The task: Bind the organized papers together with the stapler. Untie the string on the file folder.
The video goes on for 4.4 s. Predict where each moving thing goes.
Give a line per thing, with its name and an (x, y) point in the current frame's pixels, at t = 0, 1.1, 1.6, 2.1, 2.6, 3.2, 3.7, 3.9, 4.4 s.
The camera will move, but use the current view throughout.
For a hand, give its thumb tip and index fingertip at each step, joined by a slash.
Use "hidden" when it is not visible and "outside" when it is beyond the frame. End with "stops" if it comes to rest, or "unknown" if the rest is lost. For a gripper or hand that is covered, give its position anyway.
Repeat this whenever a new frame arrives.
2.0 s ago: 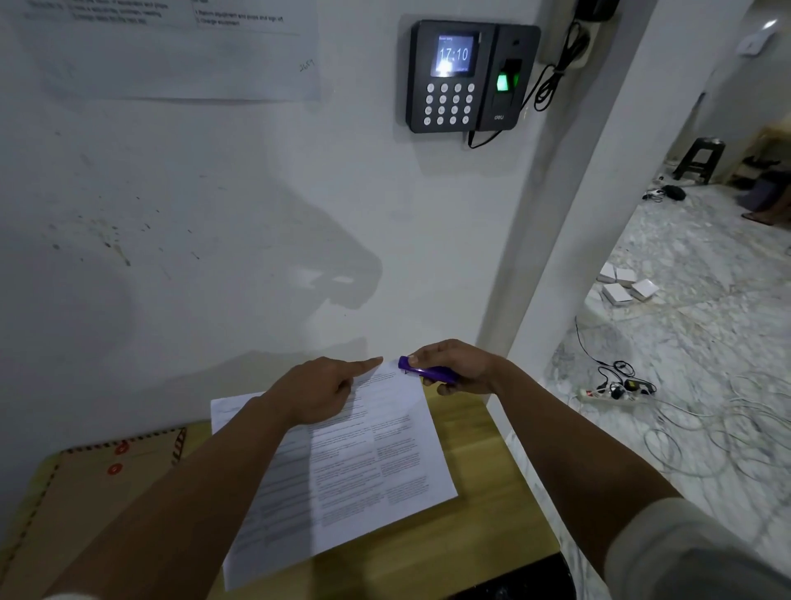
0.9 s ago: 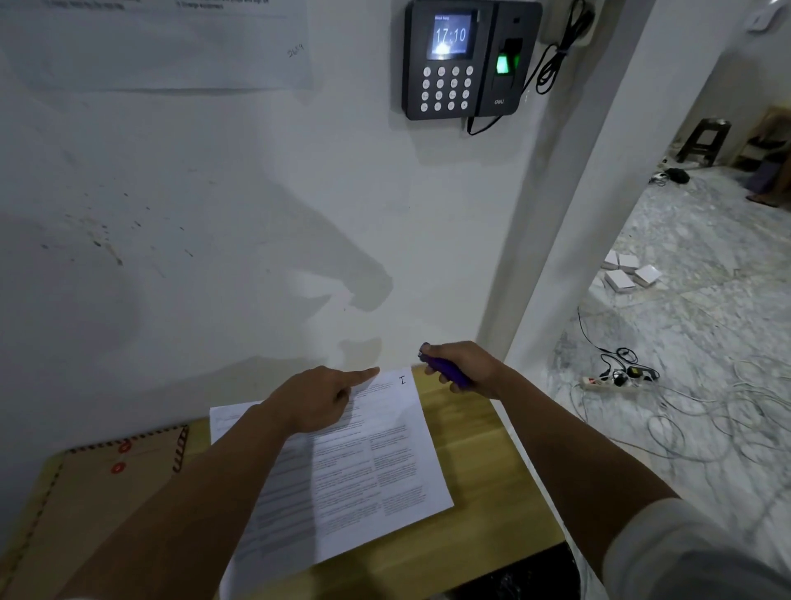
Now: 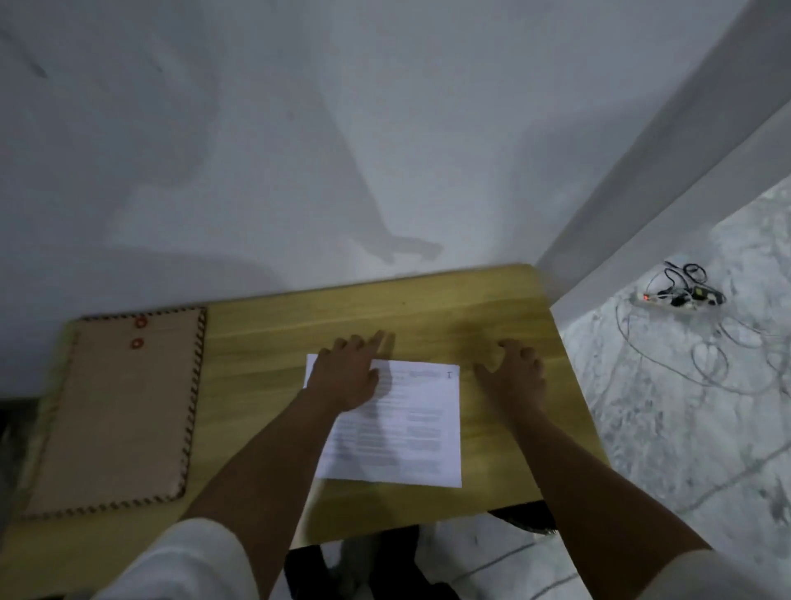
printed white papers: (386, 421) (231, 392) stops
brown string-tie envelope folder: (121, 411) (105, 419) (114, 417) (95, 418) (113, 410) stops
left hand: (376, 369)/(380, 329) (112, 400)/(112, 365) (124, 400)/(113, 355) (122, 394)/(111, 348) (122, 394)/(110, 347) (121, 393)/(105, 346) stops
right hand: (475, 368)/(500, 348) (127, 361)/(146, 358) (135, 342)/(143, 345) (105, 313)/(107, 320) (115, 344)/(126, 340) (123, 327)/(130, 325) (112, 336)/(124, 337) (122, 325)/(126, 328) (114, 330)/(121, 333)

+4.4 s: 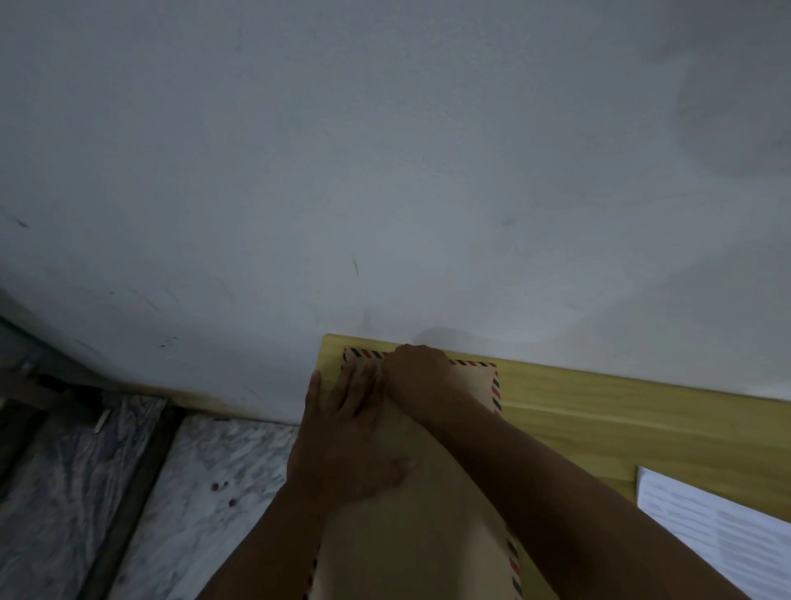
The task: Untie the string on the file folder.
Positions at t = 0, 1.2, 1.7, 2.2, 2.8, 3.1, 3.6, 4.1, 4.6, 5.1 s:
right hand: (401, 364)/(398, 368) (446, 378)/(455, 390) (403, 415)/(409, 421) (444, 373)/(439, 378) (454, 354)/(455, 363) (448, 345)/(447, 352) (420, 401)/(428, 406) (421, 366)/(420, 376) (466, 355)/(466, 363) (414, 384)/(411, 383)

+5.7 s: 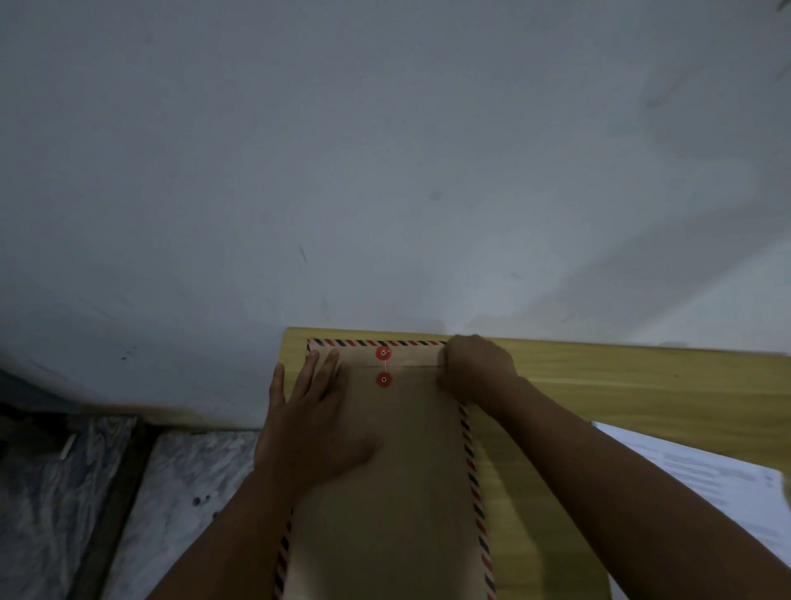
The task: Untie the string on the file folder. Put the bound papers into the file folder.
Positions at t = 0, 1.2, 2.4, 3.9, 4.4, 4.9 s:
brown string-tie envelope folder: (383, 475) (379, 491) outside outside outside outside
left hand: (378, 440)/(341, 373) (377, 480)/(367, 396) (471, 593)/(436, 513) (738, 575)/(715, 524) outside/(609, 505) (681, 590)/(621, 496)
right hand: (448, 369)/(451, 369) (455, 340)/(452, 350) (545, 572)/(520, 509) (730, 549)/(681, 491) (696, 549)/(660, 504) (708, 527)/(672, 497)

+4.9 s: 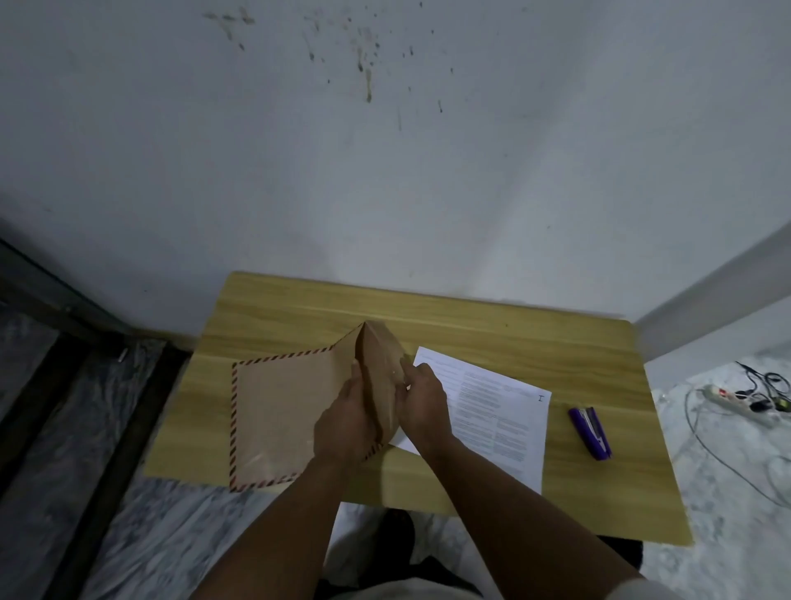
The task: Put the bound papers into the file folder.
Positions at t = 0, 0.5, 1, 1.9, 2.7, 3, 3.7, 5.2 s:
printed white papers: (480, 421) (480, 421) (464, 419) (484, 385) (415, 334) (405, 339) (391, 347) (388, 363)
brown string-tie envelope folder: (303, 414) (295, 412) (282, 409) (275, 416) (272, 429) (275, 430) (277, 430) (300, 409)
left hand: (376, 408)/(351, 357) (366, 392)/(352, 347) (353, 385)/(338, 345) (346, 391)/(329, 350) (344, 407)/(333, 356) (349, 408)/(334, 358) (359, 406)/(341, 358) (368, 379)/(356, 346)
right hand: (405, 381)/(399, 368) (430, 374)/(440, 366) (490, 440)/(547, 436) (540, 403)/(570, 366) (482, 294)/(476, 244) (460, 295)/(453, 244) (436, 315)/(427, 265) (406, 360)/(416, 311)

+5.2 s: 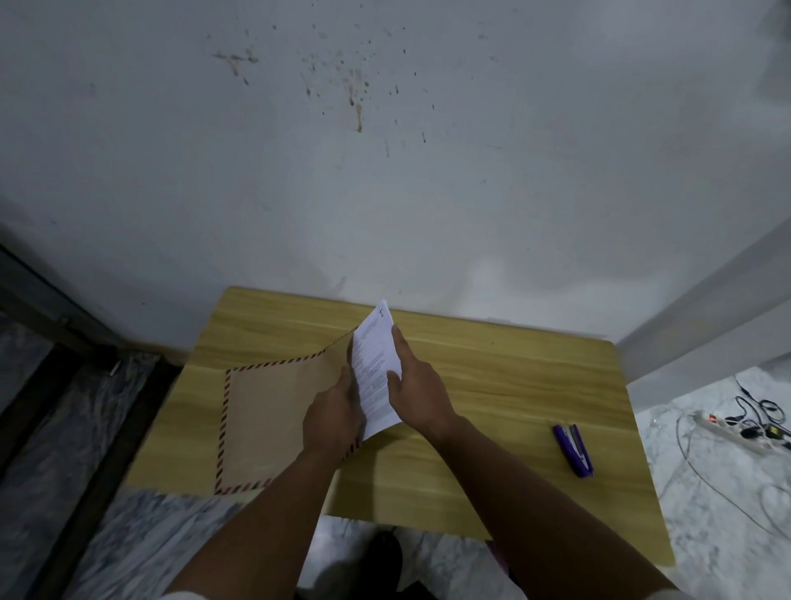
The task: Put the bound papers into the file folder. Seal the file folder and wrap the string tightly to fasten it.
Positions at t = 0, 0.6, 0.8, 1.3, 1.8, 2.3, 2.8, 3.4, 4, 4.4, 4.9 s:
brown string-tie envelope folder: (287, 418) (308, 400) (309, 401) (314, 401) (343, 390) (317, 419) (349, 413) stops
left hand: (354, 391)/(343, 358) (380, 380)/(368, 353) (381, 380)/(377, 338) (368, 357)/(352, 336) (332, 333)/(321, 295) (313, 322)/(314, 326) (321, 329)/(327, 324) (338, 364)/(341, 335) stops
right hand: (391, 371)/(401, 325) (382, 373)/(389, 344) (389, 375)/(378, 358) (406, 370)/(397, 346) (383, 317)/(375, 315) (373, 340)/(371, 318) (393, 332)/(391, 330) (368, 339)/(352, 324) (368, 337)/(363, 332) (364, 343)/(367, 341) (364, 329)/(363, 325)

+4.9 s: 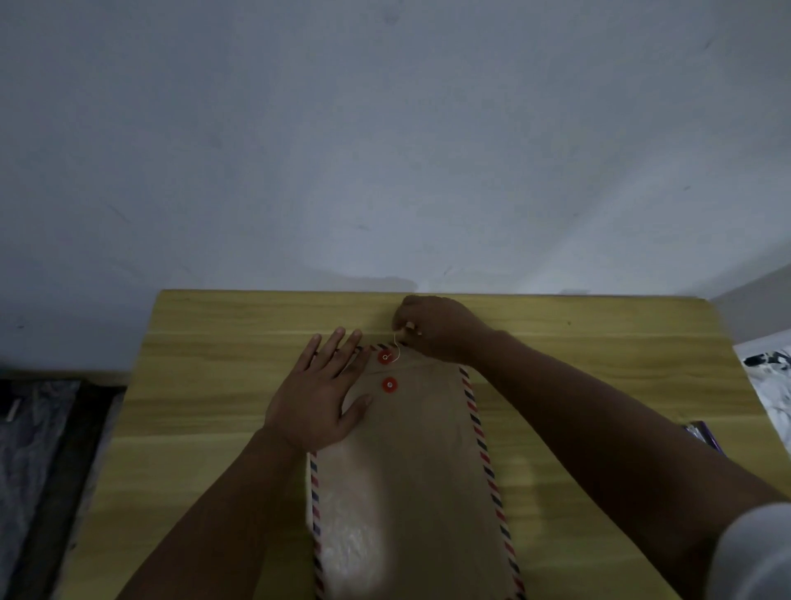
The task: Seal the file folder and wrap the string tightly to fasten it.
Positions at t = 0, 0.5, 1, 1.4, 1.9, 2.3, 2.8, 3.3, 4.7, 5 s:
left hand: (368, 392)/(363, 347) (367, 393)/(365, 346) (367, 394)/(365, 346) (368, 392)/(365, 346) (367, 394)/(363, 348) (367, 393)/(363, 346) (367, 394)/(365, 346) (368, 394)/(364, 347) (366, 394)/(362, 353) (378, 413)/(360, 349)
right hand: (401, 337)/(396, 330) (397, 335)/(396, 329) (405, 337)/(395, 325) (394, 338)/(396, 336) (397, 353)/(405, 346) (427, 347)/(426, 346) (421, 342)/(424, 350) (416, 374)/(410, 372) (413, 407)/(405, 388) (404, 406)/(403, 386)

